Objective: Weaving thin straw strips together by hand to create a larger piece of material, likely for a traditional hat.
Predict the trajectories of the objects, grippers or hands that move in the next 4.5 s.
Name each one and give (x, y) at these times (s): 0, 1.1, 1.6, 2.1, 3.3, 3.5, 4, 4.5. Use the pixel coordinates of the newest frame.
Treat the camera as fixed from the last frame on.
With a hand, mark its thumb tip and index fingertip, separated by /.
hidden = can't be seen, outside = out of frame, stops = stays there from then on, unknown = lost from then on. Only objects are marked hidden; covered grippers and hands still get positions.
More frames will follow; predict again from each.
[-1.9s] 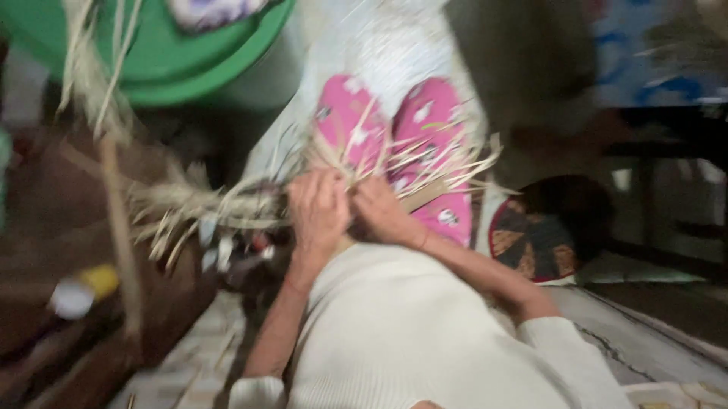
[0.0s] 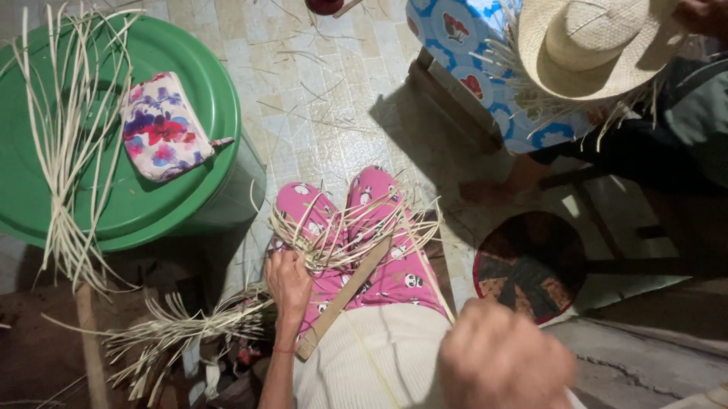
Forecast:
left hand: (301, 260)/(300, 262) (303, 276)/(300, 265) (301, 268)/(303, 266) (299, 270)/(307, 266) (304, 270)/(306, 269) (307, 269)/(309, 269) (309, 270)/(311, 270) (313, 273)/(315, 269)
right hand: (502, 304)/(498, 337) (316, 262)/(317, 259) (306, 259)/(308, 257) (307, 272)/(307, 265) (317, 269)/(322, 267) (321, 269)/(320, 267) (325, 274)/(324, 267) (309, 263)/(312, 269)

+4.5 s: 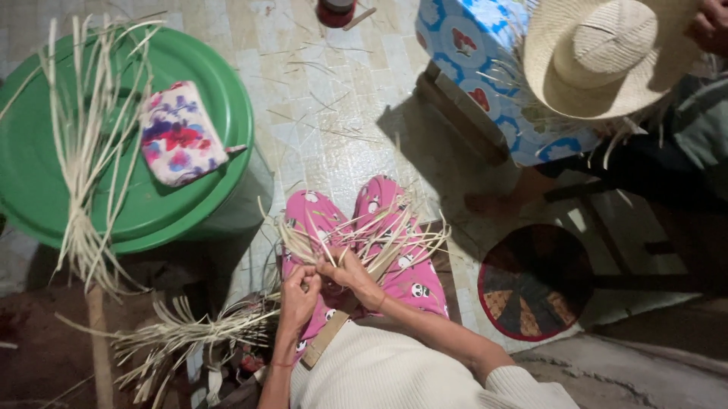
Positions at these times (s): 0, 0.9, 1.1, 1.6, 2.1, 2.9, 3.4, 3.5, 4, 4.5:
partly woven straw piece with loose ends: (332, 254) (328, 255) (329, 256) (326, 260) (327, 264) (331, 267) stops
long thin straw strip: hidden hidden hidden hidden hidden hidden (475, 156) (491, 147) hidden hidden
right hand: (317, 270)/(319, 276) (314, 268)/(313, 273) (321, 269)/(316, 258) (322, 268)/(317, 270) (327, 277)/(329, 274) (383, 224)/(378, 234) (483, 167)/(471, 164) (496, 158)/(484, 163) (323, 281)/(321, 281) (354, 248)/(344, 220)

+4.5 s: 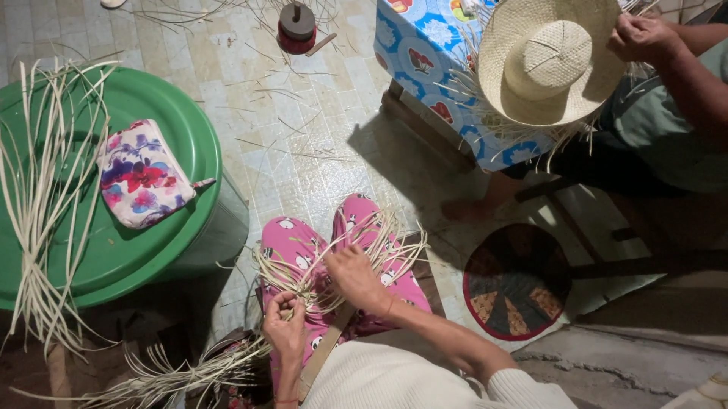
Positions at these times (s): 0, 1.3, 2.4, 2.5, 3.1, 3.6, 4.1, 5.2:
long thin straw strip: hidden (360, 180) (403, 126) (394, 119) (320, 256) (318, 264) (318, 269) (280, 322)
right hand: (335, 268)/(321, 242) (364, 183)/(349, 183) (394, 94)/(394, 87) (384, 112)/(383, 107) (310, 293)/(318, 286) (309, 294)/(316, 290) (304, 303)/(311, 298) (297, 315)/(286, 310)

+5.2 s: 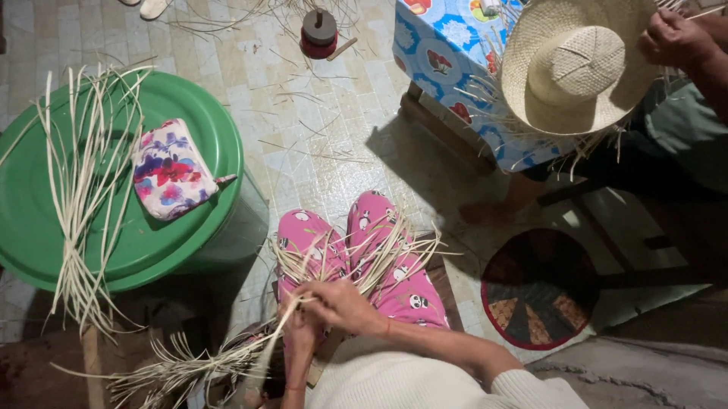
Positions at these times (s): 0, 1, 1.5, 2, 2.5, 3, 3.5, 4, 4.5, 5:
partly woven straw piece with loose ends: (330, 284) (323, 292) (326, 287) (324, 286) (325, 295) (324, 272) stops
long thin straw strip: (289, 309) (340, 254) (508, 9) outside (611, 107) hidden hidden hidden hidden hidden
left hand: (310, 297)/(312, 295) (307, 299)/(304, 293) (309, 301)/(304, 297) (306, 292)/(305, 298) (305, 301)/(303, 301) (311, 283)/(311, 280) (312, 283)/(315, 279) (315, 281)/(318, 284) (321, 291)/(316, 277) (314, 280)/(314, 283)
right hand: (305, 303)/(295, 298) (343, 254)/(336, 262) outside outside (656, 32)/(661, 39) (322, 278)/(317, 268) (324, 287)/(321, 281) (319, 283)/(321, 280) (309, 263)/(307, 258) (320, 273)/(318, 271)

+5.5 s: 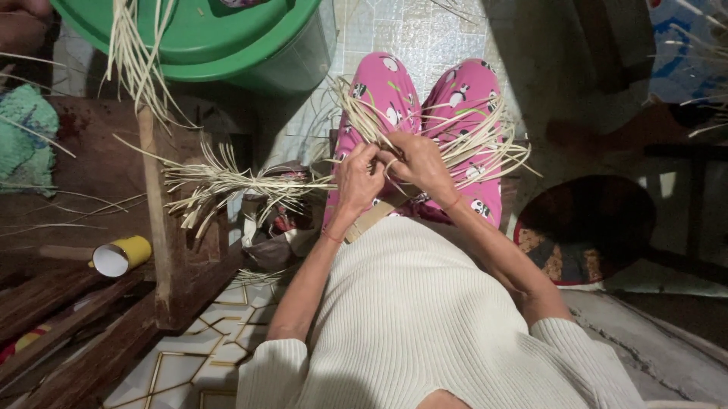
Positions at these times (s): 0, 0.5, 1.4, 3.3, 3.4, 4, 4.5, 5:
partly woven straw piece with loose ends: (394, 148) (405, 151) (408, 155) (393, 159) (385, 158) stops
left hand: (382, 167)/(382, 161) (385, 174)/(386, 165) (383, 166)/(390, 163) (383, 157)/(359, 150) (379, 156)/(365, 145) (375, 159)/(370, 163) (373, 157)/(371, 160) (374, 163)/(373, 166)
right hand: (382, 157)/(386, 150) (386, 150)/(391, 145) (392, 158)/(395, 157) (390, 126)/(386, 131) (398, 145)/(375, 124) (394, 164)/(393, 158) (387, 163)/(381, 150) (381, 174)/(387, 174)

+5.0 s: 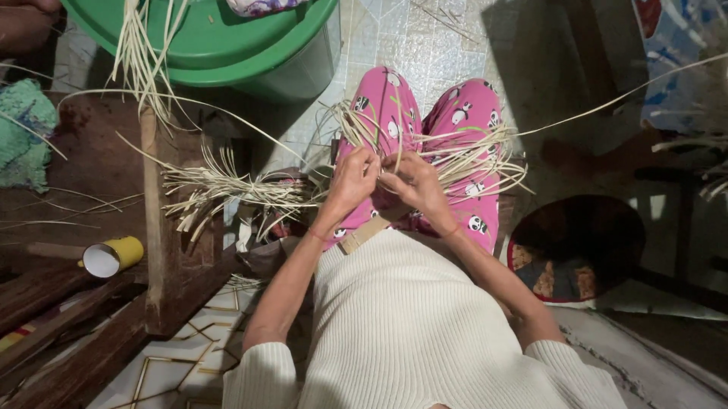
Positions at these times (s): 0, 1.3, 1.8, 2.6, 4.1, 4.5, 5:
partly woven straw piece with loose ends: (389, 164) (402, 167) (405, 162) (421, 166) (396, 166) (397, 171) (389, 156)
left hand: (376, 167)/(376, 171) (383, 174)/(377, 175) (380, 171)/(385, 167) (394, 182)/(388, 173) (382, 163)/(374, 161) (375, 167)/(376, 169) (372, 164)/(371, 165)
right hand: (383, 178)/(389, 178) (409, 188)/(412, 173) (387, 178)/(388, 167) (423, 180)/(414, 181) (405, 190)/(398, 176) (562, 144)/(588, 126) (380, 166)/(379, 155)

